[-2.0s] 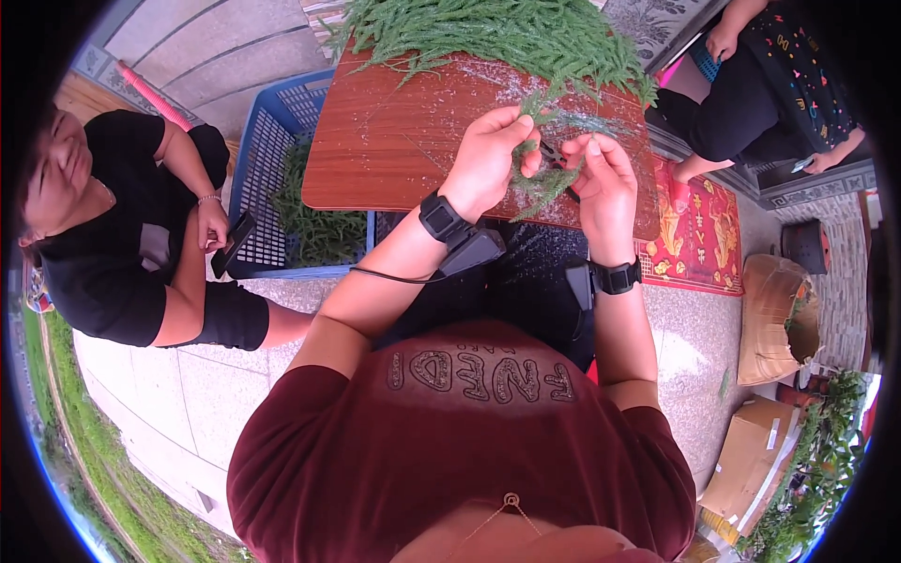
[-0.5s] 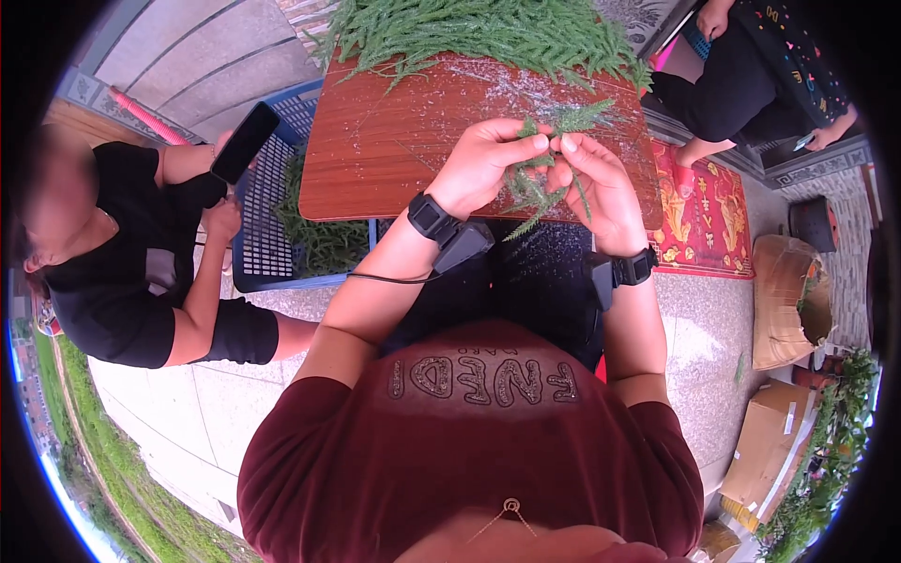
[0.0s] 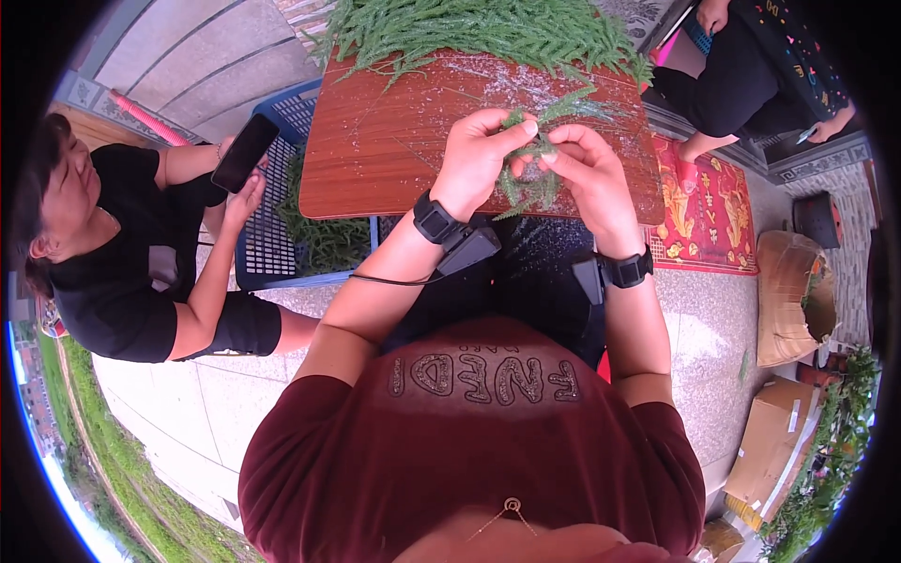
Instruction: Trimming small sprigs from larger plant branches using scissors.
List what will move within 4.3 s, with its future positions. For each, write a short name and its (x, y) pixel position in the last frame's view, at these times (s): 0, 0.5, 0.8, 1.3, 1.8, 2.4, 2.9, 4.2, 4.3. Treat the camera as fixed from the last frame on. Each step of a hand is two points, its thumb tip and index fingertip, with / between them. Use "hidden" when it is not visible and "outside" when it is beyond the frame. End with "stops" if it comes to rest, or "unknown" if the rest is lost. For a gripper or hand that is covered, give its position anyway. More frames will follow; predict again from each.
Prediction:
green plant sprig: (535, 158) (545, 163) (543, 161) (556, 159) (557, 161) (554, 160) (557, 162) (543, 177) (542, 175)
left hand: (532, 131)/(538, 127) (541, 139)/(551, 132) (542, 136)/(550, 134) (577, 177)/(554, 143) (545, 133)/(552, 141) (544, 128)/(551, 141) (546, 131)/(550, 139) (553, 150)/(552, 151) (549, 148)/(552, 146)
right hand: (553, 147)/(543, 142) (559, 147)/(549, 147) (556, 145)/(548, 139) (571, 137)/(574, 134) (568, 135)/(564, 134) (570, 135)/(566, 134) (564, 142)/(564, 137) (556, 162)/(554, 166) (560, 159)/(550, 156)

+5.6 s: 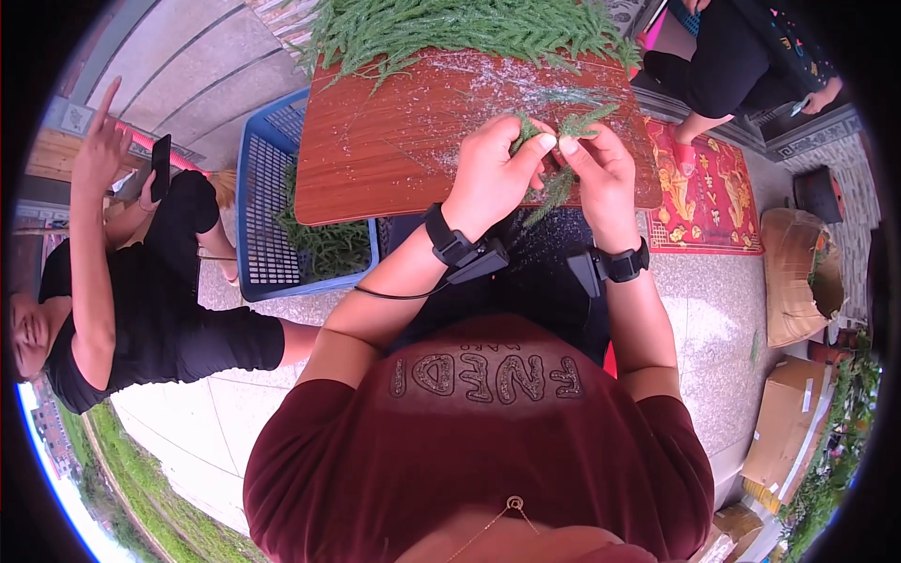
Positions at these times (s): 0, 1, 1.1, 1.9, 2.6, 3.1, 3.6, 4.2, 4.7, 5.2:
green plant sprig: (559, 152) (551, 173) (550, 175) (538, 160) (552, 160) (554, 162) (555, 172) (541, 180) (539, 177) (538, 169)
left hand: (546, 138)/(547, 139) (553, 143)/(560, 151) (553, 146)/(559, 155) (538, 134)/(541, 132) (543, 135)/(550, 132) (546, 143)/(547, 140) (546, 144)/(551, 146) (553, 151)/(558, 156) (548, 148)/(547, 146) (552, 149)/(556, 142)
right hand: (568, 142)/(562, 139) (583, 164)/(555, 166) (579, 165)/(553, 168) (558, 139)/(545, 144) (565, 143)/(557, 145) (565, 146)/(561, 137) (573, 156)/(549, 171) (559, 163)/(560, 178) (545, 159)/(562, 168) (556, 151)/(566, 158)

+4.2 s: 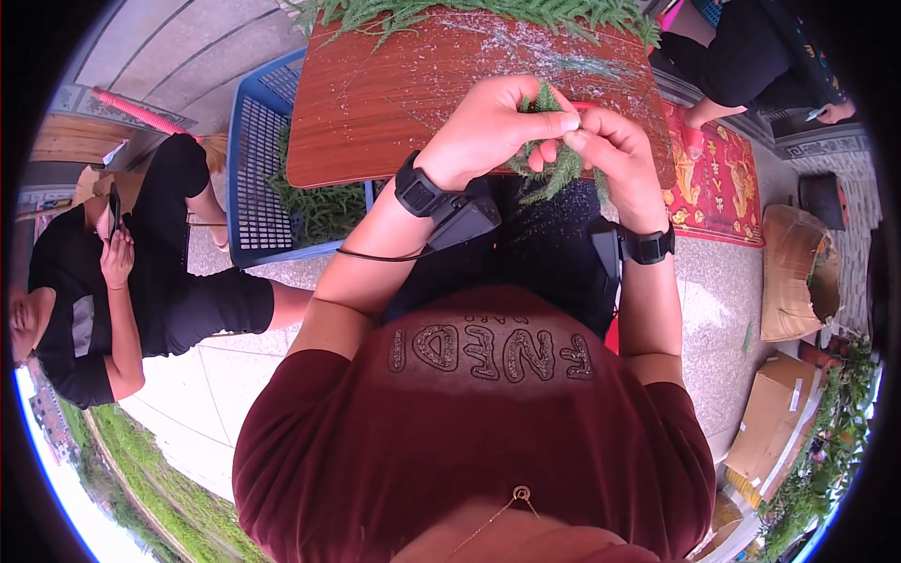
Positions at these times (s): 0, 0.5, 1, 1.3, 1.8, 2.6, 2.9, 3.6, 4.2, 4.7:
green plant sprig: (558, 149) (553, 146) (553, 138) (570, 125) (586, 132) (574, 138) (570, 124) (579, 145) (578, 145) (573, 134)
left hand: (574, 120)/(577, 125) (567, 117)/(565, 114) (570, 118)/(575, 111) (572, 113)/(577, 105) (570, 108)/(572, 101) (566, 107)/(564, 111) (557, 95)/(561, 93) (561, 118)/(576, 126) (579, 136)/(586, 144) (556, 99)/(565, 107)
right hand: (578, 133)/(577, 148) (561, 128)/(579, 139) (573, 120)/(583, 129) (589, 113)/(581, 112) (604, 107)/(592, 101) (593, 111)/(591, 102) (595, 111)/(578, 108) (595, 121)/(589, 109) (593, 122)/(587, 112) (602, 121)/(588, 114)

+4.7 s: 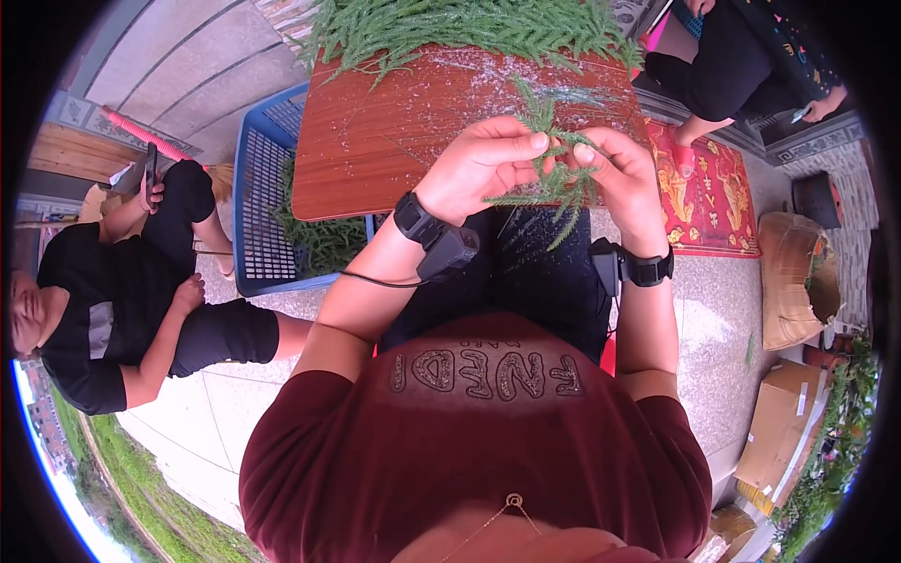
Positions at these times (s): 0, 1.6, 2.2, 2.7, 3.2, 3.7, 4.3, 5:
green plant sprig: (555, 163) (506, 76) (522, 93) (532, 108) (534, 110) (530, 115) (508, 116) (530, 144)
red-handled cutters: hidden (540, 137) (549, 124) (558, 125) (551, 131) (544, 137) (581, 125) hidden
left hand: (537, 131)/(546, 138) (469, 76)/(474, 72) (498, 98)/(501, 92) (519, 132)/(519, 112) (525, 134)/(522, 122) (521, 135)/(519, 124) (500, 113)/(499, 108) (511, 127)/(523, 133)
right hand: (582, 149)/(569, 143) (544, 169)/(529, 157) (533, 132)/(539, 131) (544, 136)/(556, 137) (537, 143)/(539, 151) (531, 150)/(541, 152) (567, 136)/(575, 137) (552, 137)/(553, 130)

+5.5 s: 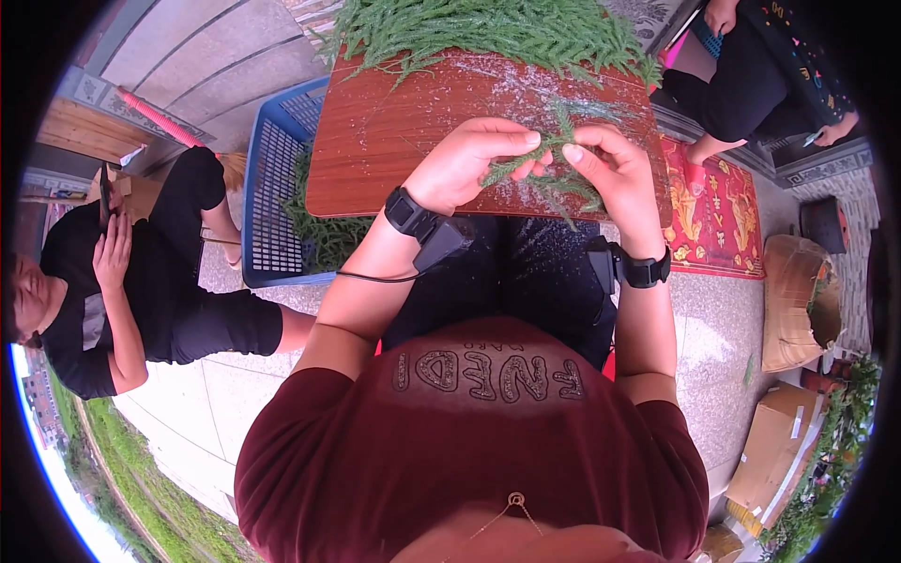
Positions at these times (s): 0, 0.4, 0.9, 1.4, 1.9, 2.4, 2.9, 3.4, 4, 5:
green plant sprig: (552, 155) (556, 138) (555, 138) (552, 142) (551, 146) (550, 138) (526, 115) hidden hidden hidden
green plant sprig: hidden hidden hidden hidden hidden hidden hidden hidden (561, 57) (554, 78)
left hand: (534, 138)/(546, 151) (536, 137)/(541, 140) (520, 110)/(534, 113) (510, 105)/(521, 116) (528, 116)/(536, 130) (512, 108)/(534, 125) (478, 77)/(503, 84) (228, 88)/(236, 68) (429, 70)/(445, 67) (522, 100)/(521, 96)
right hand: (568, 149)/(567, 140) (582, 133)/(586, 114) (570, 137)/(558, 140) (562, 156)/(562, 147) (574, 148)/(574, 147) (572, 135)/(576, 139) (563, 111)/(554, 117) (300, 86)/(316, 89) (572, 62)/(557, 43) (596, 53)/(575, 42)

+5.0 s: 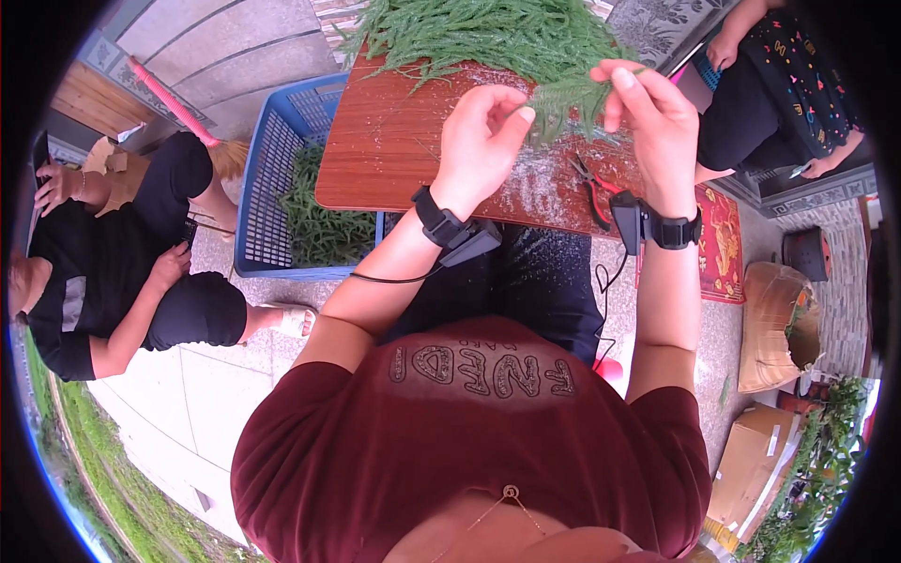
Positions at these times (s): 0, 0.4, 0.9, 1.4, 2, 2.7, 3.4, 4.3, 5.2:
green plant sprig: (569, 101) (509, 135) (537, 162) (558, 163) (545, 175) (557, 176) (558, 186) (558, 190) (552, 196)
left hand: (537, 118)/(534, 115) (515, 101)/(527, 105) (524, 121)/(535, 119) (560, 168)/(558, 156) (544, 142)/(542, 139) (562, 159)/(561, 154) (559, 153)/(570, 153) (555, 158)/(553, 166) (558, 162)/(557, 172)
right hand: (610, 83)/(592, 72) (533, 216)/(528, 199) (590, 150)/(579, 140) (587, 149)/(577, 138) (579, 154)/(561, 150) (574, 152)/(566, 147) (570, 162)/(559, 154) (576, 165)/(572, 161) (576, 178)/(576, 173)

